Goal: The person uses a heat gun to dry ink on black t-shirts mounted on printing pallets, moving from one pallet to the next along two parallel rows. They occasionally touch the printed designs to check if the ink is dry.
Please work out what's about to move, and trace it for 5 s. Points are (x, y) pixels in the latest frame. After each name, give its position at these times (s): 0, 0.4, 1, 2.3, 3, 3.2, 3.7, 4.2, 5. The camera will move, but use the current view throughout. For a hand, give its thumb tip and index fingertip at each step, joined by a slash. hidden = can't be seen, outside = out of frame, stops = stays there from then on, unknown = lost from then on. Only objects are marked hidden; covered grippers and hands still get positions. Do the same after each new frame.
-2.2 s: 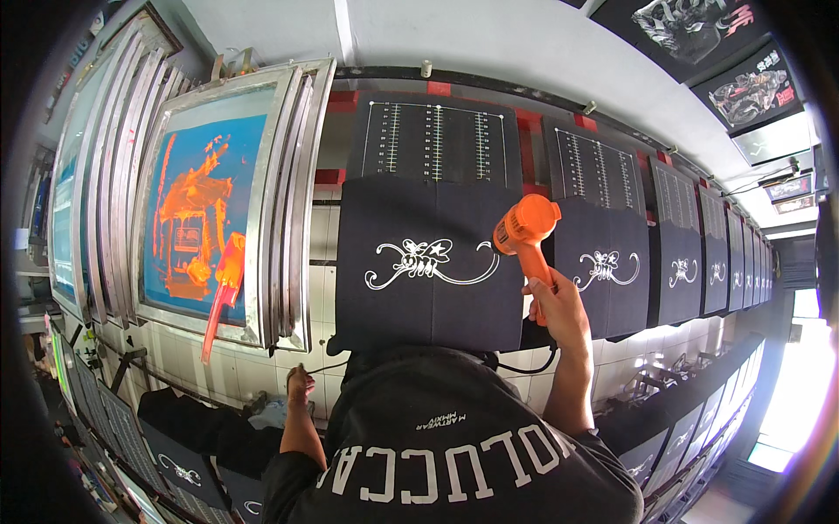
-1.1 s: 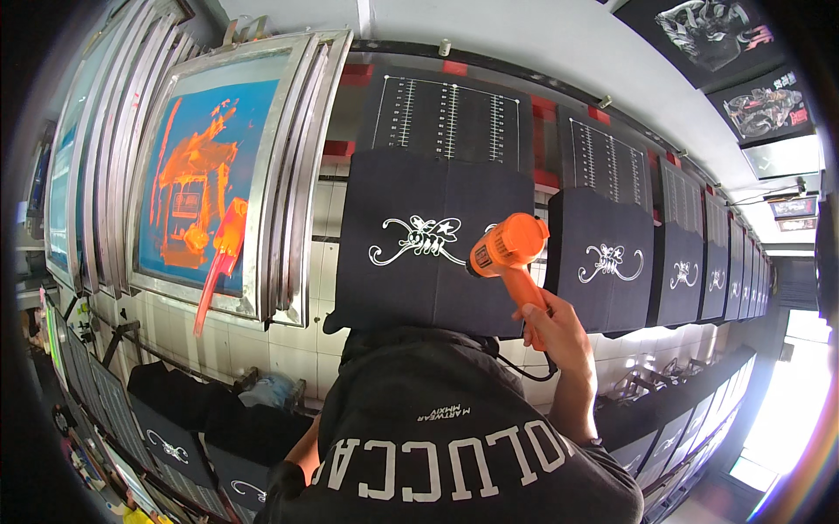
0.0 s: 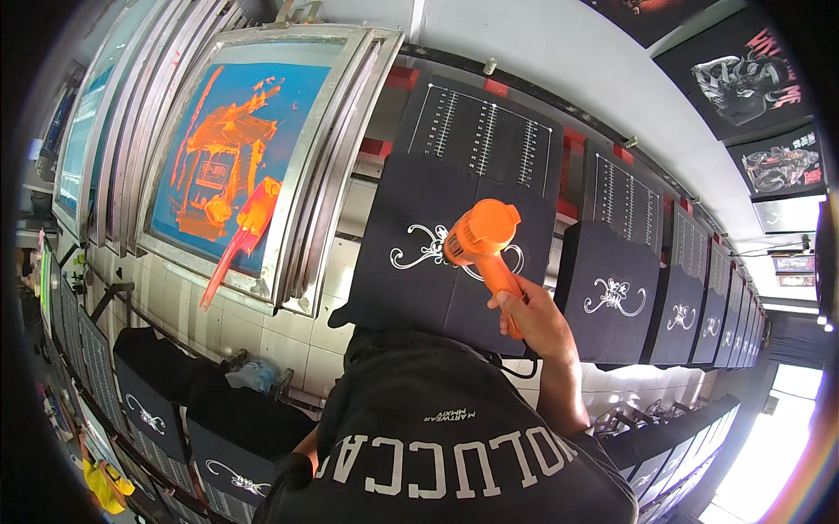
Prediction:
orange heat gun: (484, 238) (473, 219) (487, 215) (461, 221) (443, 209) (459, 224) (449, 232) (406, 247) (398, 235)
black power cord: (520, 375) (517, 363) hidden hidden (303, 349) (289, 361) (288, 397) (305, 450) (307, 467)
left hand: (347, 378)/(345, 384) (350, 378)/(348, 384) (351, 376)/(349, 382) (357, 376)/(356, 383) (270, 360)/(280, 361) (252, 373)/(262, 371) (246, 437)/(254, 423) (273, 477)/(277, 469) (300, 519)/(297, 507)
right hand: (501, 295)/(492, 286) (488, 275)/(481, 268) (502, 270)/(495, 262) (482, 274)/(474, 265) (467, 261)/(461, 259) (487, 273)/(477, 266) (487, 275)/(474, 269) (454, 280)/(442, 278) (443, 269)/(432, 263)

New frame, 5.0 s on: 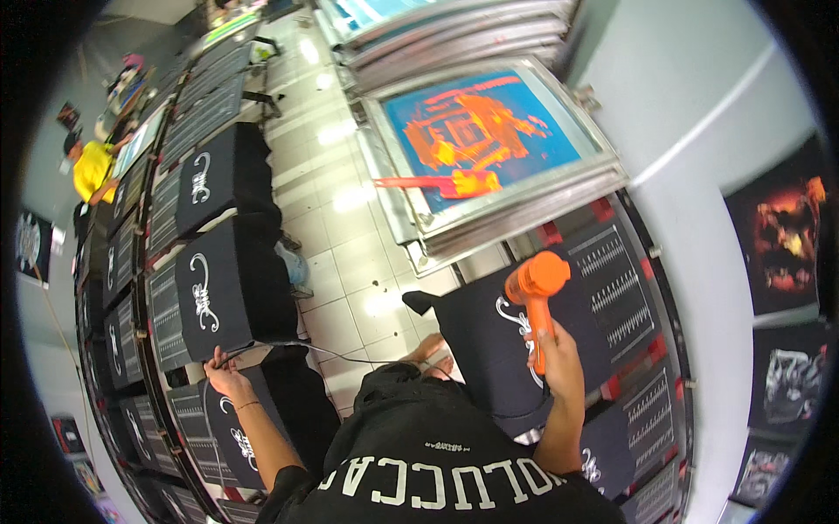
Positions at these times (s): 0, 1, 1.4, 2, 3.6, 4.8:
orange heat gun: (536, 286) (311, 183) (214, 137) (180, 138) (176, 141) (183, 144)
black power cord: (262, 345) (224, 274) (229, 277) (248, 293) stops
left hand: (206, 359)/(216, 352) (228, 259)/(242, 262) (232, 261)/(247, 266) (244, 292)/(250, 291) (236, 290)/(245, 294) (237, 291)/(248, 299)
right hand: (541, 328)/(533, 322) (316, 224)/(324, 217) (225, 146)/(232, 149) (191, 125)/(199, 130) (187, 127)/(194, 129) (195, 127)/(202, 128)

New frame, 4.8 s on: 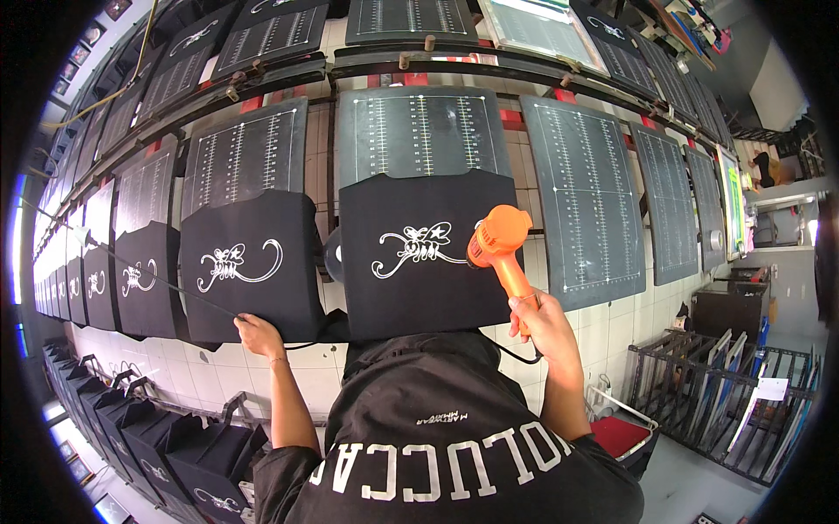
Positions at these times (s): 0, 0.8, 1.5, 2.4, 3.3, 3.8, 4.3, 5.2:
orange heat gun: (499, 241) (457, 231) (448, 225) (417, 203) (457, 198) (461, 204) (468, 218) (380, 220)
black power cord: (241, 318) (244, 317) (246, 318) (246, 318) (245, 317) (244, 317) (242, 318) (209, 312)
left hand: (243, 314)/(241, 318) (252, 313)/(251, 316) (253, 312)/(252, 316) (254, 312)/(252, 316) (253, 311)/(252, 315) (252, 311)/(250, 315) (244, 314)/(249, 315) (210, 302)/(221, 305)
right hand: (513, 297)/(510, 303) (476, 288)/(476, 294) (468, 282)/(469, 287) (440, 258)/(443, 265) (471, 254)/(470, 260) (476, 259)/(475, 265) (488, 273)/(486, 280) (404, 274)/(410, 279)

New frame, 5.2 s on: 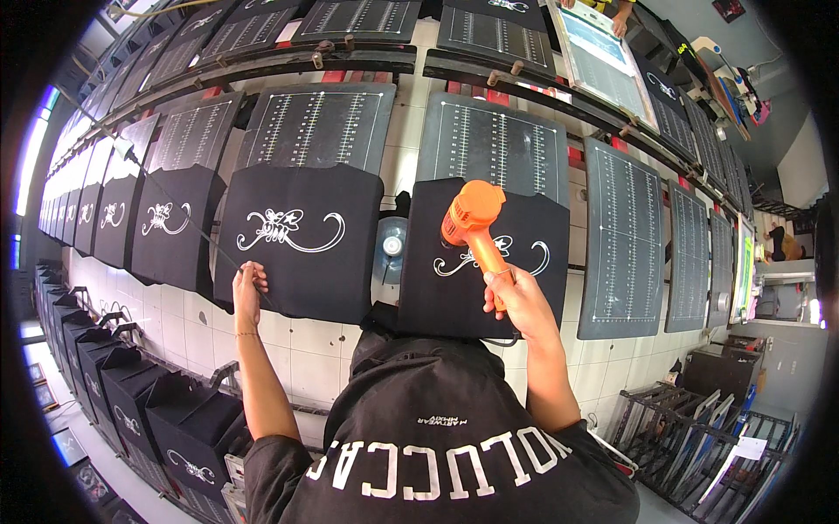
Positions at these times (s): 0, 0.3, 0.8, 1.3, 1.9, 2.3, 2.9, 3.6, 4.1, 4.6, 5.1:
orange heat gun: (473, 219) (478, 218) (513, 238) (519, 250) (492, 239) (479, 256) (462, 247) (350, 217) (326, 167) (308, 196) (316, 190)
black power cord: (244, 272) (246, 271) (249, 267) (251, 266) (250, 265) (252, 266) (252, 264) (194, 283) (158, 279) (159, 263) (157, 253)
left hand: (248, 262)/(259, 268) (250, 262)/(245, 267) (254, 262)/(251, 269) (255, 261)/(252, 269) (255, 262)/(252, 269) (256, 261)/(253, 270) (257, 261)/(255, 269) (202, 283)/(214, 283) (169, 282)/(176, 282) (169, 262)/(175, 268) (164, 253)/(167, 258)
right hand: (488, 273)/(487, 279) (492, 272)/(490, 279) (521, 294)/(517, 296) (531, 306)/(525, 308) (504, 298)/(502, 300) (501, 314)/(498, 317) (484, 306)/(484, 309) (369, 273)/(370, 282) (319, 219)/(322, 228) (300, 250)/(308, 258) (305, 242)/(313, 249)

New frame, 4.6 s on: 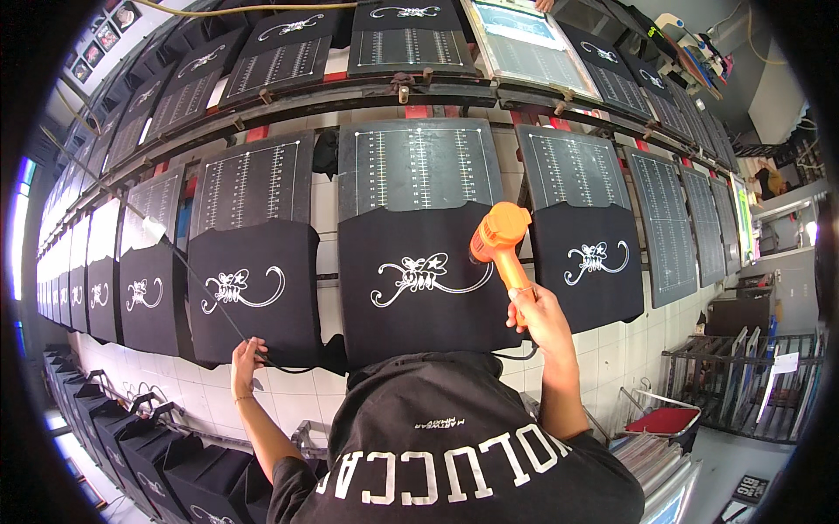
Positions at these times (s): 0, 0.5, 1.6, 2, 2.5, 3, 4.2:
orange heat gun: (501, 238) (505, 231) (516, 259) (505, 268) (480, 271) (452, 256) (415, 236)
black power cord: (249, 343) (237, 332) (245, 337) (245, 337) (247, 339) (241, 339) (228, 338)
left hand: (254, 339)/(261, 343) (240, 329)/(242, 334) (250, 332)/(248, 339) (250, 333)/(248, 339) (249, 333)/(247, 340) (245, 334)/(236, 337) outside
right hand: (513, 290)/(509, 295) (514, 281)/(509, 287) (534, 310)/(528, 311) (526, 322)/(522, 324) (506, 324)/(505, 328) (473, 312)/(471, 315) (432, 291)/(431, 294)

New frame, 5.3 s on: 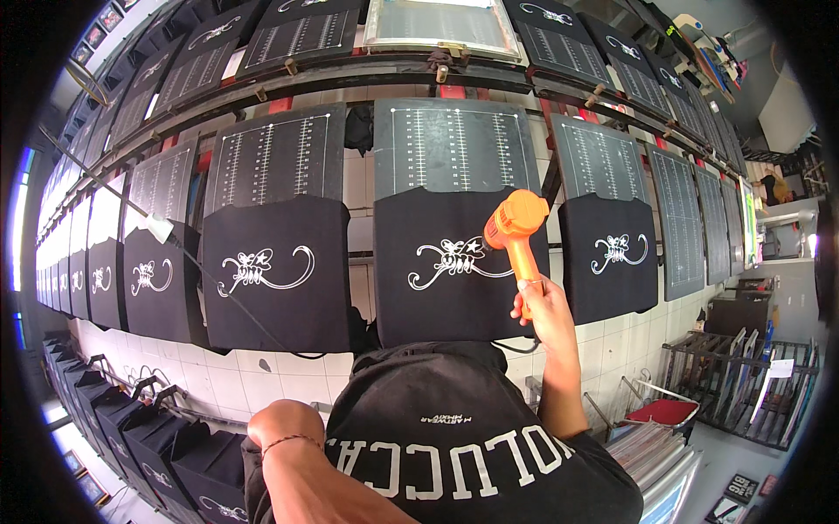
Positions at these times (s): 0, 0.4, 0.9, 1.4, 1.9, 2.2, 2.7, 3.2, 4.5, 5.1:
orange heat gun: (515, 225) (505, 221) (464, 233) (428, 231) (466, 234) (485, 236) (495, 246) (469, 256) (432, 276) (425, 260)
black power cord: (254, 321) (254, 321) (254, 321) (254, 321) (254, 321) (254, 321) (254, 321) (254, 321) (245, 319) (224, 316)
left hand: outside outside outside outside outside outside (543, 486)/(515, 499) (195, 306)/(203, 303) (246, 309)/(249, 313) (220, 306)/(241, 305)
right hand: (522, 281)/(516, 286) (517, 275)/(511, 280) (488, 289)/(486, 295) (461, 281)/(461, 289) (491, 286)/(487, 293) (500, 292)/(495, 297) (507, 298)/(504, 305) (479, 313)/(476, 318) (456, 336)/(456, 337) (446, 318)/(446, 320)

